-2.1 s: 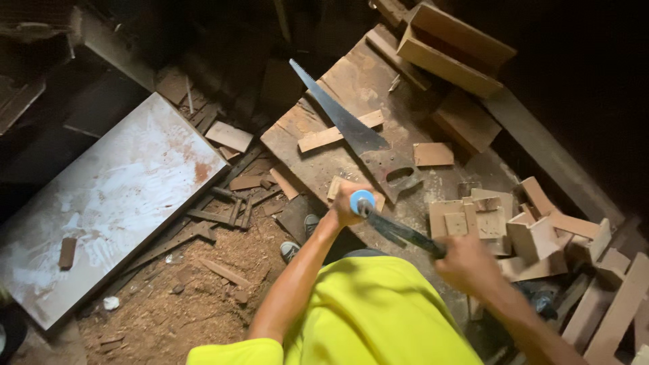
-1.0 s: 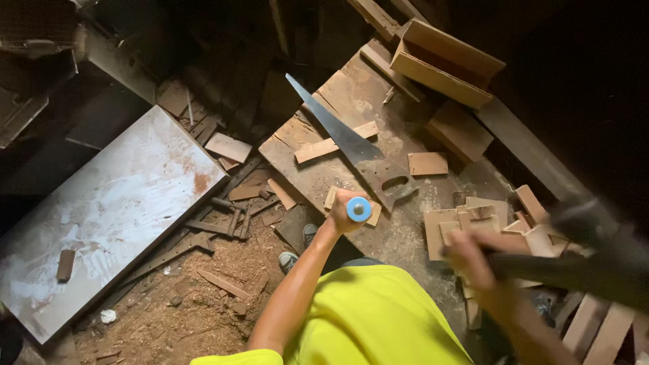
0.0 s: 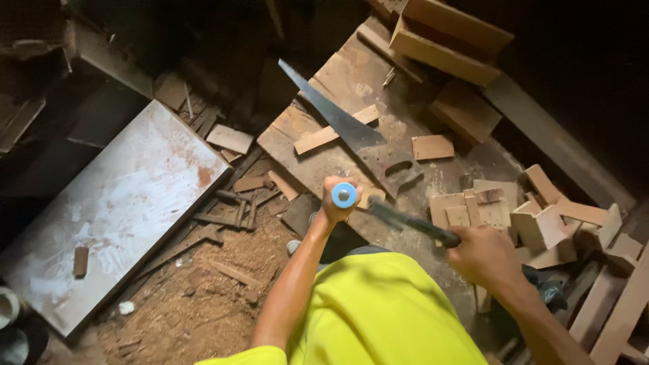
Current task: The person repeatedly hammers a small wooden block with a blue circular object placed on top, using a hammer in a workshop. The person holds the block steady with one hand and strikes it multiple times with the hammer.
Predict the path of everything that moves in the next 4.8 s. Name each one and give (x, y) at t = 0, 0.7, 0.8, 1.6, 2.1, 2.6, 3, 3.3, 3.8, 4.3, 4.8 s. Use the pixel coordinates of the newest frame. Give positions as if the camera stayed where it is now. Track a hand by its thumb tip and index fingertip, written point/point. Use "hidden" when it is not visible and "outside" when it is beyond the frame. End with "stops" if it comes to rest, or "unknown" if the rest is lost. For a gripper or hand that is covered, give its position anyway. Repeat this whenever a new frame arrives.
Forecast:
claw hammer with dark handle: (411, 222) (423, 217) (420, 221) (416, 224) (410, 225) (431, 216) (416, 219) (417, 215) (416, 217) (408, 218) (401, 218)
chisel with round blue cap: (344, 196) (306, 187) (319, 182) (349, 182) (342, 181) (355, 185) (367, 181) (373, 182) (374, 185) (362, 182) (357, 180)
left hand: (362, 189)/(354, 197) (331, 178)/(324, 191) (343, 174)/(337, 186) (372, 177)/(354, 186) (362, 171)/(351, 184) (370, 175)/(358, 183) (378, 169)/(368, 180) (389, 172)/(379, 179) (389, 176)/(381, 181) (377, 170)/(366, 181) (372, 170)/(363, 179)
right hand: (455, 251)/(448, 236) (420, 251)/(430, 260) (416, 256)/(427, 263) (416, 260)/(424, 266) (409, 261)/(419, 272) (425, 250)/(436, 263) (452, 256)/(449, 255) (428, 250)/(431, 250) (425, 252)/(426, 253) (432, 256)/(432, 260) (426, 246)/(428, 248)

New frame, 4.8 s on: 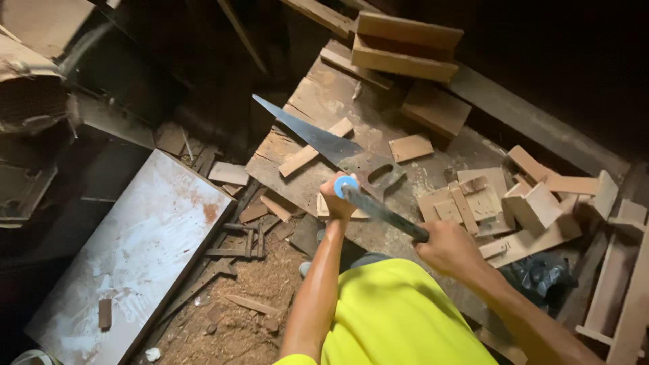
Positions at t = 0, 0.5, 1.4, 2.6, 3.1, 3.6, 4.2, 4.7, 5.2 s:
claw hammer with dark handle: (390, 217) (397, 217) (393, 219) (428, 193) (469, 206) (416, 207) (391, 209) (406, 220) (409, 209)
chisel with round blue cap: (345, 188) (288, 184) (318, 230) (343, 197) (346, 199) (349, 198) (345, 198) (305, 215) (323, 225)
left hand: (357, 177)/(350, 187) (309, 172)/(308, 180) (337, 225)/(331, 226) (358, 192)/(347, 197) (361, 194)/(352, 198) (366, 193)/(355, 199) (359, 195)/(356, 193) (326, 200)/(319, 213) (340, 210)/(331, 222)
right hand: (418, 240)/(421, 242) (411, 250)/(418, 253) (404, 251)/(413, 258) (413, 215)/(412, 203) (416, 230)/(415, 229) (403, 215)/(410, 207) (427, 233)/(438, 234) (428, 248)/(441, 258) (428, 240)/(432, 246)

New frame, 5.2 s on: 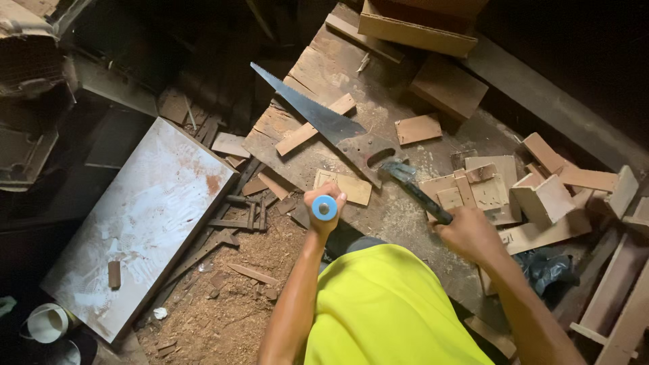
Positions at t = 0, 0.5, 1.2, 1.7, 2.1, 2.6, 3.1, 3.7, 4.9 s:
claw hammer with dark handle: (418, 196) (411, 197) (416, 220) (393, 206) (435, 221) (411, 207) (398, 216) (413, 206) (406, 246)
chisel with round blue cap: (324, 208) (331, 206) (343, 199) (344, 195) (351, 195) (352, 195) (356, 204) (353, 196) (316, 188)
left hand: (344, 194)/(334, 205) (350, 192)/(343, 202) (357, 191)/(353, 193) (357, 191)/(356, 187) (363, 187)/(353, 196) (369, 193)/(354, 195) (368, 202)/(363, 198) (366, 194)/(361, 194) (339, 179)/(329, 192)
right hand: (435, 229)/(438, 236) (425, 230)/(432, 233) (412, 238)/(416, 225) (427, 241)/(430, 242) (409, 230)/(414, 241) (420, 249)/(422, 235) (438, 251)/(438, 246) (437, 241)/(448, 242) (400, 280)/(416, 297)

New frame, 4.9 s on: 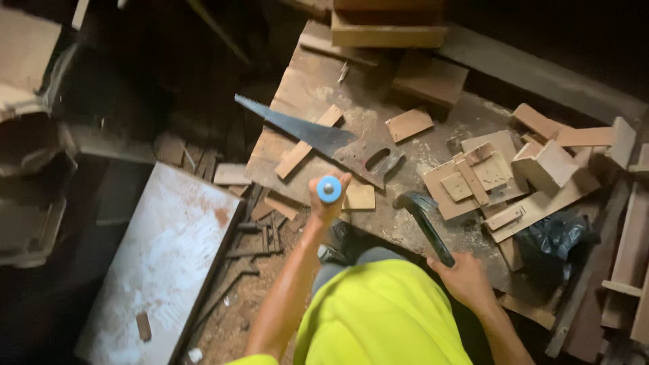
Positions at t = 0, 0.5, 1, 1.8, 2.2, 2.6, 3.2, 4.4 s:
claw hammer with dark handle: (428, 228) (421, 232) (412, 248) (416, 234) (396, 223) (414, 217) (413, 227) (414, 210)
chisel with round blue cap: (329, 190) (327, 194) (328, 192) (347, 199) (345, 197) (343, 196) (349, 192) (336, 188)
left hand: (349, 176)/(341, 191) (346, 182)/(340, 191) (347, 182)/(340, 191) (360, 194)/(356, 195) (361, 191)/(357, 191) (364, 186)/(351, 196) (364, 185)/(353, 193) (356, 176)/(346, 189)
right hand: (430, 262)/(449, 276) (421, 266)/(439, 282) (409, 281)/(422, 284) (413, 259)/(417, 247) (419, 263)/(414, 257) (433, 257)/(432, 246) (409, 246)/(410, 232) (419, 244)/(429, 248)

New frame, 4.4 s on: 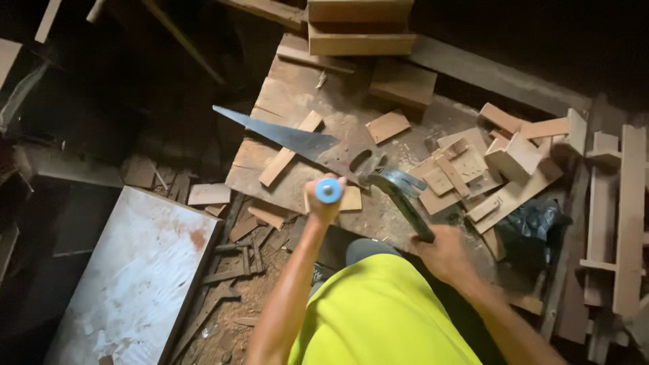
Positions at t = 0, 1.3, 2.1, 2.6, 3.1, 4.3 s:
claw hammer with dark handle: (407, 206) (396, 228) (414, 194) (474, 203) (425, 192) (381, 226)
chisel with round blue cap: (328, 191) (317, 189) (342, 185) (351, 187) (345, 185) (272, 216)
left hand: (347, 177)/(338, 191) (333, 175)/(327, 189) (360, 178)/(351, 186) (364, 176)/(352, 188) (360, 176)/(348, 188) (280, 201)/(279, 208)
right hand: (416, 239)/(426, 243) (399, 260)/(411, 268) (436, 233)/(443, 237) (431, 221)/(441, 233) (422, 227)/(424, 226) (391, 257)/(403, 265)

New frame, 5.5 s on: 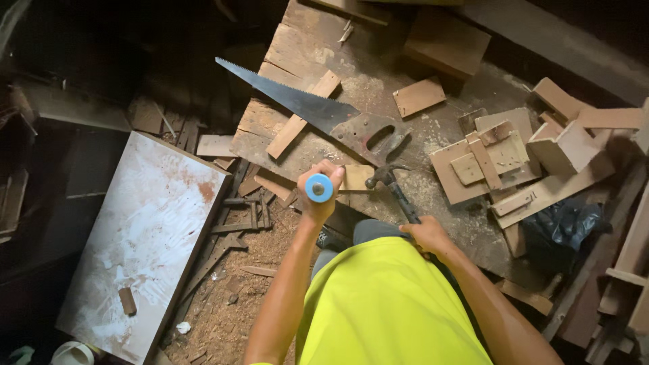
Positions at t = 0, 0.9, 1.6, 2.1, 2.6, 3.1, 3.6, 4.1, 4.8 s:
claw hammer with dark handle: (400, 198) (430, 193) (427, 197) (394, 227) (445, 181) (401, 237) (421, 199) (410, 193) (433, 241)
chisel with round blue cap: (319, 188) (365, 165) (372, 168) (377, 170) (288, 179) (280, 213) (327, 200) (311, 200) (287, 249)
small carved wooden block: (346, 178) (346, 178) (346, 178) (346, 178) (346, 178) (346, 178) (349, 187) (351, 185) (375, 205)
left hand: (340, 169)/(332, 183) (382, 153)/(369, 162) (384, 159)/(374, 163) (388, 162)/(374, 169) (304, 168)/(302, 178) (293, 199)/(291, 210) (335, 201)/(337, 182) (331, 202)/(324, 169) (343, 237)/(313, 185)
right hand: (403, 229)/(414, 236) (465, 230)/(464, 221) (449, 223)/(451, 205) (426, 251)/(427, 235) (445, 229)/(457, 233) (396, 263)/(405, 278) (425, 221)/(437, 217) (413, 208)/(427, 192) (435, 208)/(450, 153)

